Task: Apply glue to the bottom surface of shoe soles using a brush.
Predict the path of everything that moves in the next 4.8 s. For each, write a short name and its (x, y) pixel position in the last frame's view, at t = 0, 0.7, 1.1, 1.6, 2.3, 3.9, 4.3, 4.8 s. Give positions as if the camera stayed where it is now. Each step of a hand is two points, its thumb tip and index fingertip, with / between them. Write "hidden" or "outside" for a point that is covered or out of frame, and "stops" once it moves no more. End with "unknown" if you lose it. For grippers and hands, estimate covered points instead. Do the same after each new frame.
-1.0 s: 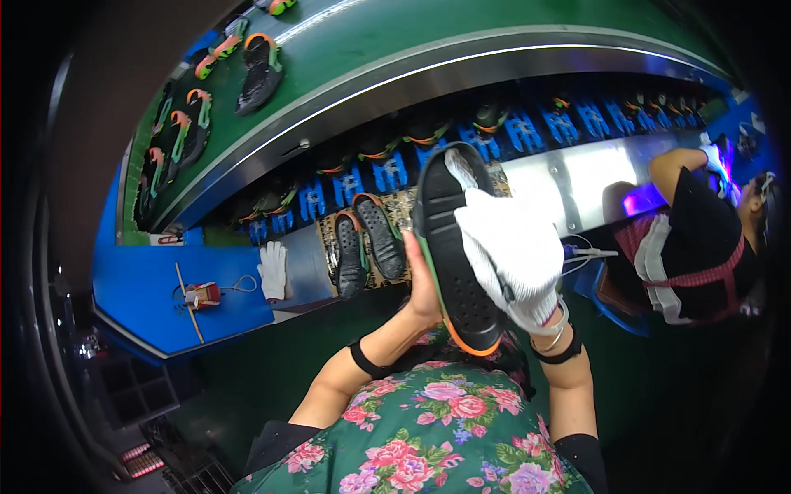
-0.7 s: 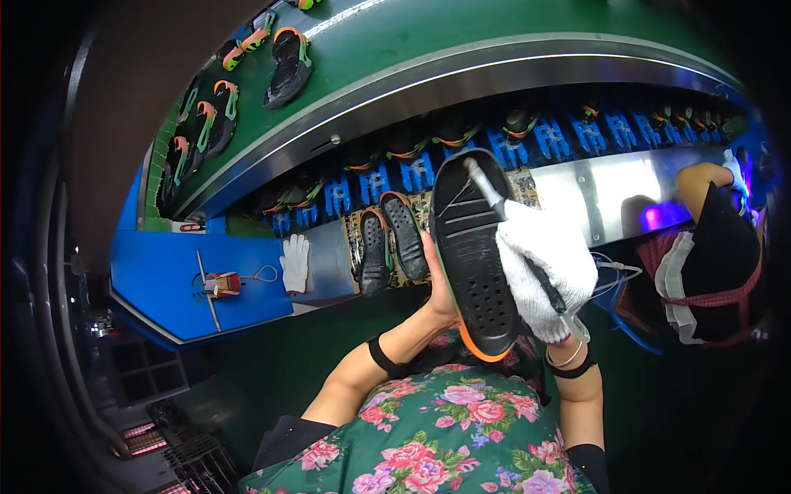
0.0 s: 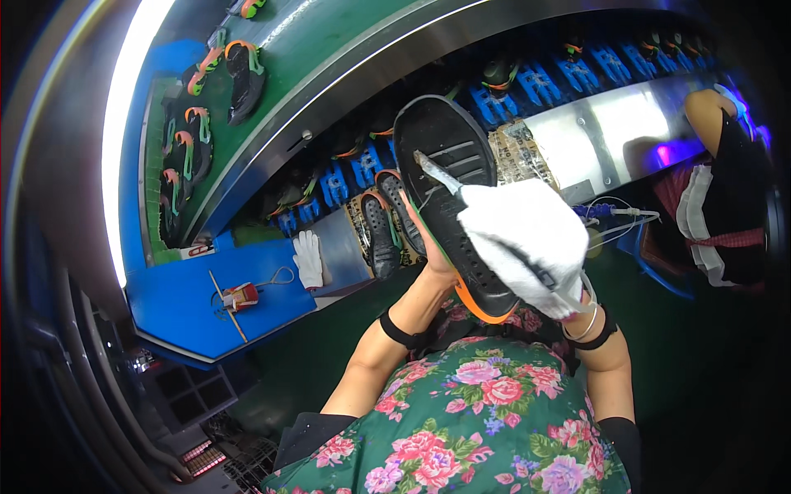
black shoe sole with orange and green trim: (455, 207) (446, 192) (446, 196) (446, 186) (460, 189) (444, 163) (448, 162) (454, 157)
glue brush with feed tube: (480, 205) (488, 237) (481, 257) (512, 238) (518, 244) (524, 253) (517, 271) (527, 273)
left hand: (393, 201)/(459, 172) (382, 187)/(483, 185) (382, 189)/(485, 184) (370, 185)/(475, 167) (381, 194)/(489, 176) (374, 164)/(484, 163) (384, 159)/(489, 166) (399, 154)/(495, 152)
right hand: (487, 258)/(463, 230) (476, 268)/(463, 252) (484, 286)/(469, 271) (509, 257)/(511, 247) (514, 255)/(514, 243) (517, 268)/(517, 257) (515, 282)/(514, 271) (523, 289)/(521, 274)

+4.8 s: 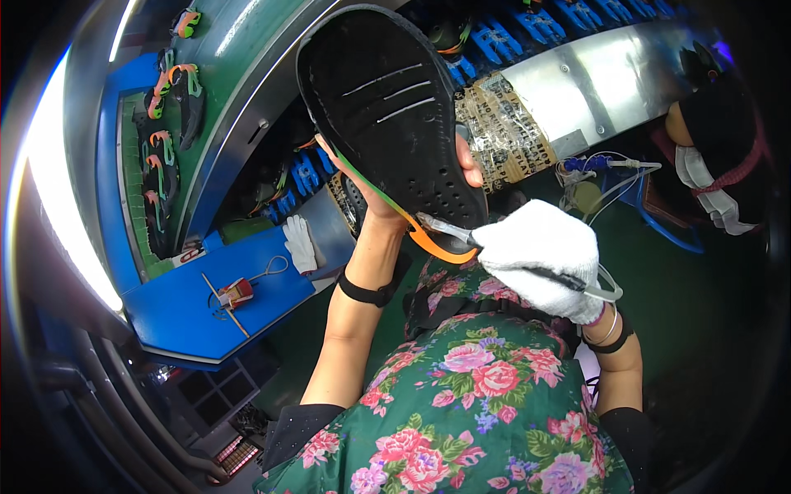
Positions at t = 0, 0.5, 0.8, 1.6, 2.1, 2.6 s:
black shoe sole with orange and green trim: (395, 133) (391, 122) (394, 121) (401, 125) (423, 126) (479, 150)
glue brush with feed tube: (497, 251) (492, 267) (484, 262) (504, 251) (491, 264) (490, 251)
left hand: (334, 142)/(444, 119) (310, 142)/(436, 107) (308, 139)/(438, 106) (311, 140)/(439, 105) (322, 117)/(462, 100) (399, 95)/(499, 124)
right hand: (495, 269)/(489, 254) (492, 282)/(477, 268) (483, 291)/(460, 283) (499, 265)/(496, 256) (488, 274)/(474, 266) (491, 283)/(465, 277)

